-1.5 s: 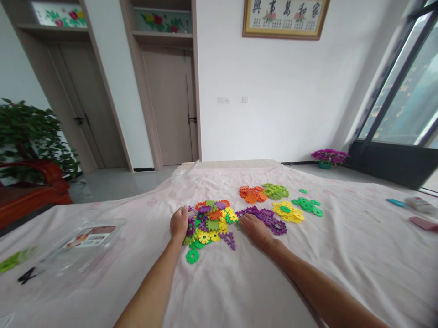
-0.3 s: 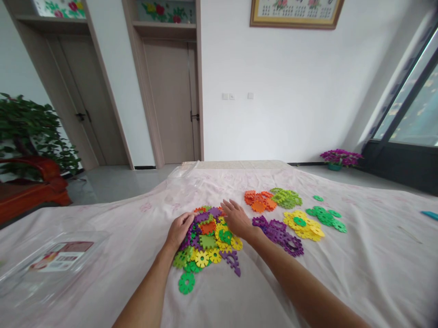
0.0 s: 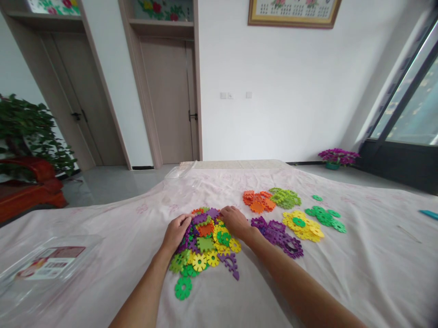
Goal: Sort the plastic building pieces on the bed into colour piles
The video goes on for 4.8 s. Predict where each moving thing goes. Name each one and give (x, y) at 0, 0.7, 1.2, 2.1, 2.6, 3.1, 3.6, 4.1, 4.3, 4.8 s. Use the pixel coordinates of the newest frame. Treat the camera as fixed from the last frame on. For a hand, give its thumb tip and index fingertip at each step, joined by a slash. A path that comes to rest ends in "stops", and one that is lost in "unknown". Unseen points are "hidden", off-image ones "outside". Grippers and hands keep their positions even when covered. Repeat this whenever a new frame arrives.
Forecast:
orange square piece: (222, 217) (246, 200) (250, 200) (257, 209) (257, 209) (257, 209) (257, 209) (253, 208) (251, 207) (247, 208)
lime green square piece: hidden (228, 205) (235, 210) (223, 213) (247, 197) (279, 197) (280, 191) (282, 191) (282, 191) hidden
purple square piece: hidden (231, 213) (240, 223) stops
right hand: (221, 219)/(221, 221) (252, 201)/(248, 195) (253, 202)/(248, 202) (225, 221)/(222, 214) (247, 202)/(250, 195) (279, 208)/(272, 202) (284, 204)/(275, 195) unknown

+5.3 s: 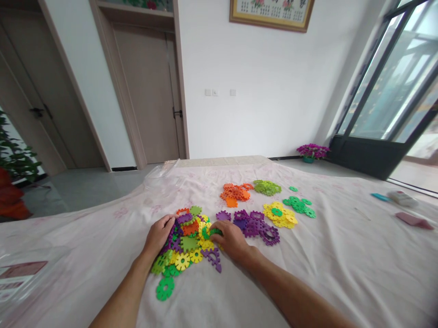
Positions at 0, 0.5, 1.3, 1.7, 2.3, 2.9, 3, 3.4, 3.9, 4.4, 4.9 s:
purple square piece: (223, 217) (223, 217) (223, 217) (223, 217) (223, 217) (223, 217) (223, 217) (223, 217) (223, 217) (230, 218) (232, 218)
green flower disc: (215, 233) (258, 200) (283, 205) (295, 200) (294, 201) hidden hidden hidden hidden hidden hidden
green flower disc: (276, 212) (277, 212) (277, 211) (295, 200) (294, 201) hidden hidden hidden hidden hidden hidden
yellow flower disc: (220, 243) (220, 243) (220, 243) (220, 243) (220, 243) (222, 244) (223, 238) (263, 203) (277, 210) hidden hidden
right hand: (211, 237)/(210, 232) (255, 203)/(252, 198) (275, 214)/(278, 209) (293, 202)/(297, 199) (232, 224)/(228, 222) (223, 248)/(219, 241) (224, 236)/(221, 233) (265, 200)/(263, 199) (233, 221)/(227, 212) (234, 226)/(229, 223) (214, 235)/(212, 233)

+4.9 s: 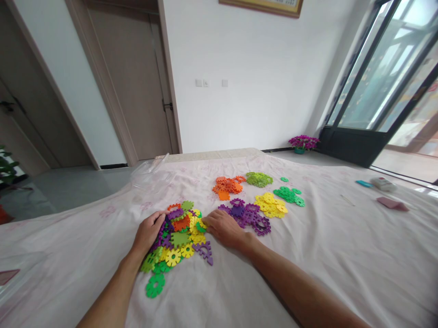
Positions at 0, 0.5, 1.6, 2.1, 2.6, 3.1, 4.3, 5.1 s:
green flower disc: (201, 227) (207, 231) (207, 231) (207, 227) (224, 205) (248, 193) (246, 188) (246, 188)
yellow flower disc: (203, 222) (212, 214) hidden hidden hidden hidden hidden hidden
right hand: (205, 229)/(204, 227) (218, 214)/(212, 211) (215, 221)/(214, 218) (211, 230)/(209, 230) (228, 205)/(225, 202) (253, 193)/(248, 190) (232, 210)/(224, 212) (226, 220)/(219, 222)

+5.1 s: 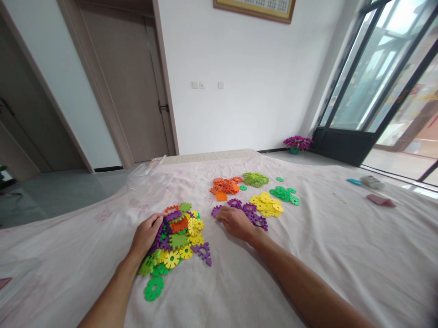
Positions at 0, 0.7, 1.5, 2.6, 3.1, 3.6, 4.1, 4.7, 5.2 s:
yellow flower disc: hidden hidden (197, 225) (204, 227) (223, 202) (254, 186) stops
yellow flower disc: hidden hidden hidden hidden (206, 235) (206, 235) (208, 231) (261, 190) hidden
left hand: (162, 217)/(166, 214) (163, 217)/(166, 214) (162, 217)/(166, 214) (180, 219)/(184, 215) (169, 218)/(170, 225) (166, 221)/(165, 220) (164, 220)/(163, 218) (164, 218)/(165, 216) (166, 219)/(167, 218)
right hand: (224, 220)/(217, 222) (211, 228)/(211, 230) (211, 227)/(208, 230) (202, 232)/(202, 228) (226, 206)/(222, 197) (219, 212)/(217, 211) (204, 237)/(207, 230) (259, 187)/(258, 186) (255, 191)/(255, 194)

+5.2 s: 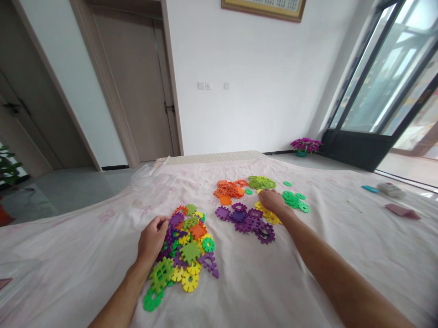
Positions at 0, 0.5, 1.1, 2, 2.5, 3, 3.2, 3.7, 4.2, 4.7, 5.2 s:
orange square piece: (198, 231) (198, 231) (198, 231) (198, 228) (224, 199) stops
lime green toothed piece: (191, 221) (191, 221) (191, 221) (191, 221) (191, 221) (191, 221) (200, 220) (252, 183) (252, 183) (252, 183) hidden
lime green square piece: (191, 251) (191, 251) (191, 251) (191, 251) (191, 251) (191, 251) (191, 251) (191, 251) (191, 251) (187, 248) (224, 202)
right hand: (261, 196)/(261, 199) (262, 195)/(259, 197) (254, 192)/(250, 191) (200, 236)/(207, 229) (228, 202)/(228, 205) (212, 224)/(206, 212) (209, 222)/(207, 220) (252, 191)/(253, 192) (213, 221)/(210, 216) (195, 254)/(192, 247) (234, 200)/(234, 208)

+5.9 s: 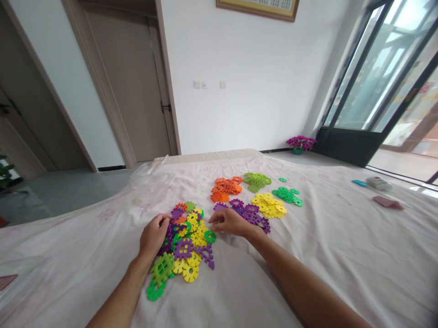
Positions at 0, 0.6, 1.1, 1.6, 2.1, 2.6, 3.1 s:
green flower disc: (210, 236) (212, 231) (252, 194) (282, 192) hidden hidden hidden
yellow flower disc: hidden hidden (208, 233) (208, 233) (208, 233) (210, 225) (251, 194)
right hand: (211, 232)/(209, 226) (212, 234)/(212, 229) (253, 192)/(254, 192) (270, 193)/(270, 188) (214, 234)/(210, 225) (214, 225)/(209, 226) (255, 192)/(249, 189)

